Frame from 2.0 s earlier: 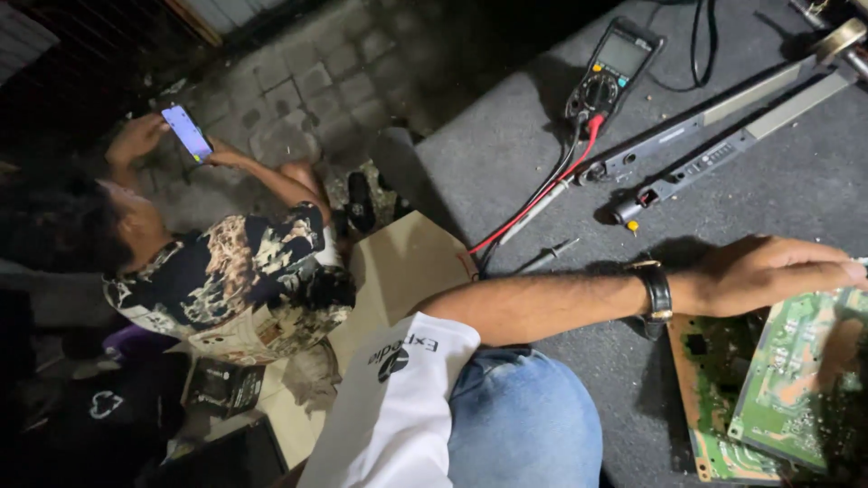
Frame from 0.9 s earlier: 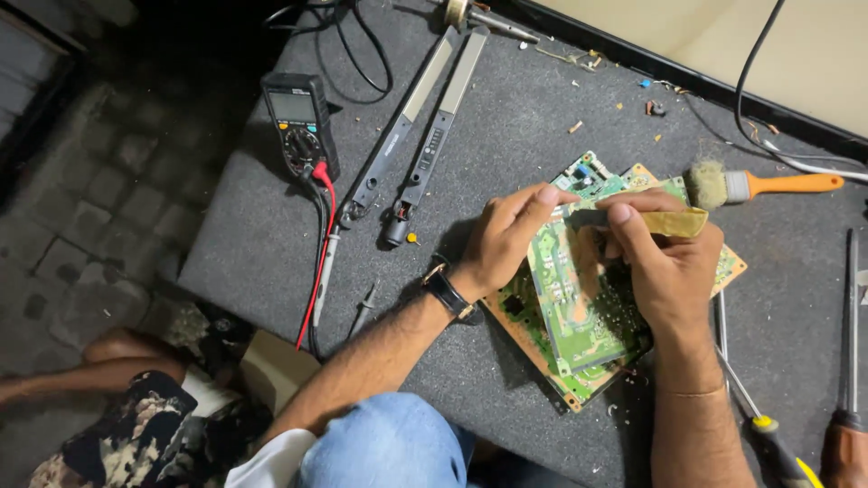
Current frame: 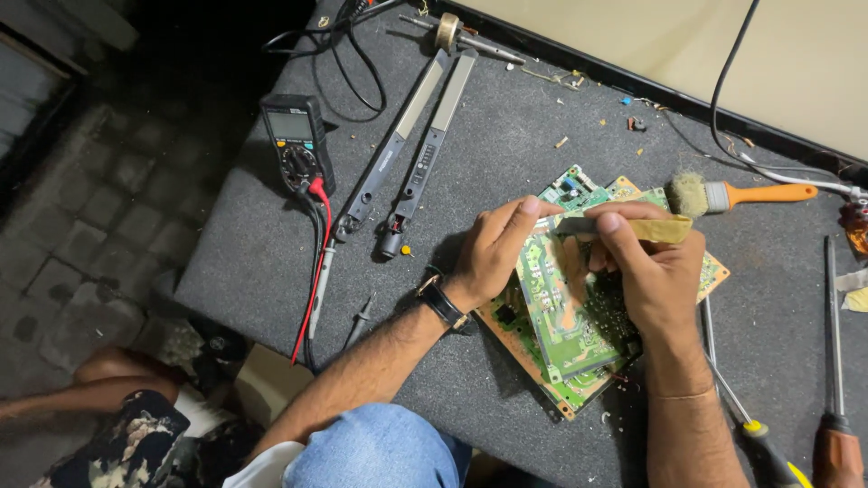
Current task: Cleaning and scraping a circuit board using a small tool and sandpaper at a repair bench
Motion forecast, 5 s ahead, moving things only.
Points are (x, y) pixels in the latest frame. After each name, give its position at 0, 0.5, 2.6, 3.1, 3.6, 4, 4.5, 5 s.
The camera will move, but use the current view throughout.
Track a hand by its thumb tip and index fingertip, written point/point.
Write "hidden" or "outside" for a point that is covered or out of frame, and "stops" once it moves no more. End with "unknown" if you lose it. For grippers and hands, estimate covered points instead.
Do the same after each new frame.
right hand: (605, 216)/(592, 215) (584, 220)/(579, 221) unknown

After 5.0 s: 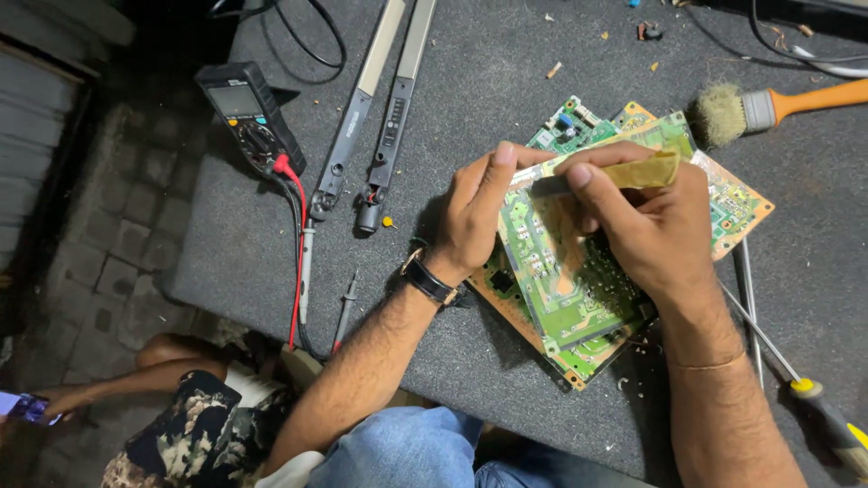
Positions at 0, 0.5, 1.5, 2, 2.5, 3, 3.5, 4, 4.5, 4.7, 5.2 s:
right hand: (581, 160)/(570, 170) (577, 163)/(566, 179) (570, 171)/(560, 184) (575, 164)/(564, 166) (571, 171)/(558, 172) (574, 169)/(562, 169) stops

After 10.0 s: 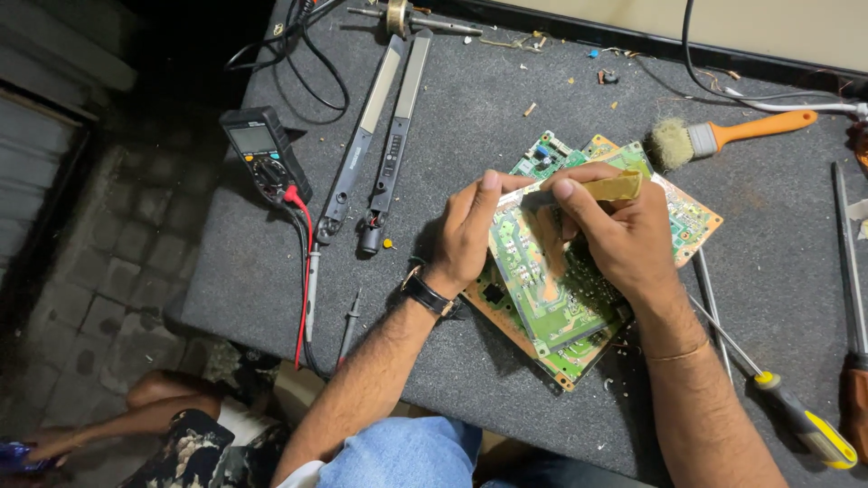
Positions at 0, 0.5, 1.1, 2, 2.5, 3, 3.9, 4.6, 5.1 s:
green circuit board with copper patches: (564, 260) (564, 262) (565, 261) (565, 262) (563, 263) (563, 262) (564, 264) (624, 126) (619, 136)
scraper blade with yellow taped handle: (593, 191) (592, 191) (593, 192) (593, 192) (584, 197) (599, 188) (612, 184) (819, 154) (775, 149)
left hand: (489, 173)/(535, 178) (490, 174)/(534, 180) (490, 173)/(536, 180) (490, 174)/(536, 182) (490, 174)/(534, 181) (488, 174)/(534, 182) (500, 178)/(535, 179) (541, 206)/(546, 144) (573, 205)/(565, 165)
right hand: (556, 184)/(547, 187) (554, 187)/(545, 190) (556, 187)/(545, 188) (557, 182)/(548, 185) (554, 185)/(544, 186) (553, 185)/(544, 186) (578, 170)/(566, 173) (816, 114)/(787, 119) (762, 113)/(740, 111)

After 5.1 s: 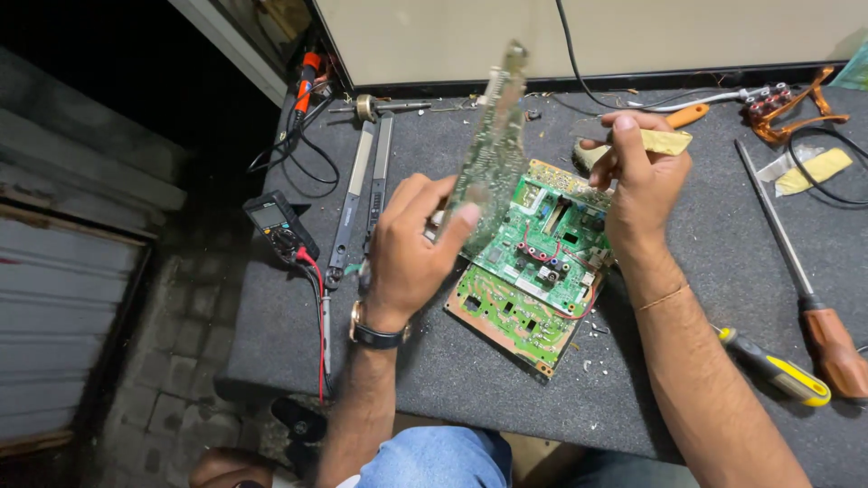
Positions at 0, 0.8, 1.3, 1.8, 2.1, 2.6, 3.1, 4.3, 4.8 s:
green circuit board with copper patches: (491, 156) (477, 153) (481, 185) (456, 179) (465, 179) stops
scraper blade with yellow taped handle: (644, 141) (642, 132) (603, 153) (540, 186) (544, 183) (535, 189) stops
left hand: (470, 208)/(466, 183) (486, 227)/(476, 188) (466, 217)/(471, 230) (466, 214)/(459, 246) (467, 223)/(472, 224) (467, 224)/(472, 220) (465, 223)/(471, 230) (464, 222)/(471, 232) (467, 220)/(467, 249)
right hand: (621, 118)/(612, 120) (644, 116)/(629, 116) (582, 140)/(573, 140) (514, 186)/(510, 185) (516, 181)/(511, 185) (508, 190)/(503, 192) stops

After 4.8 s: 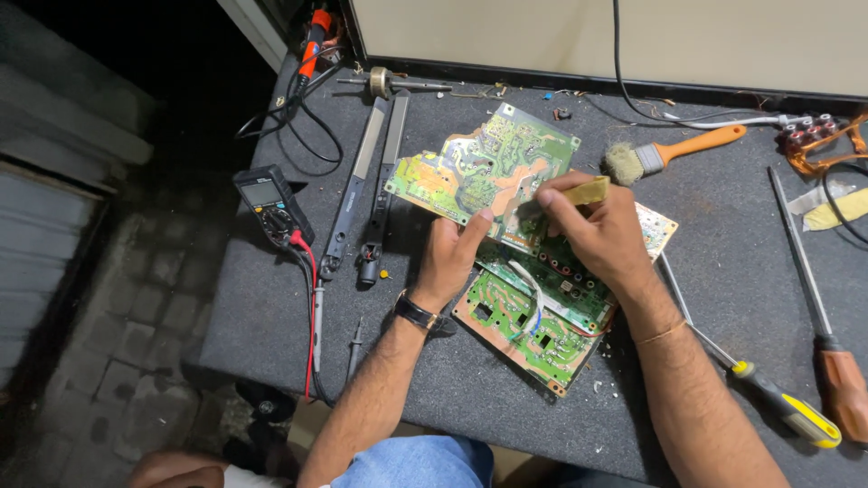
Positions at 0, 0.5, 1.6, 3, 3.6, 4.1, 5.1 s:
left hand: (486, 220)/(481, 250) (483, 217)/(480, 244) (480, 229)/(485, 233) (480, 224)/(483, 226) (480, 222)/(484, 223) (480, 220)/(483, 240) (483, 221)/(481, 244)

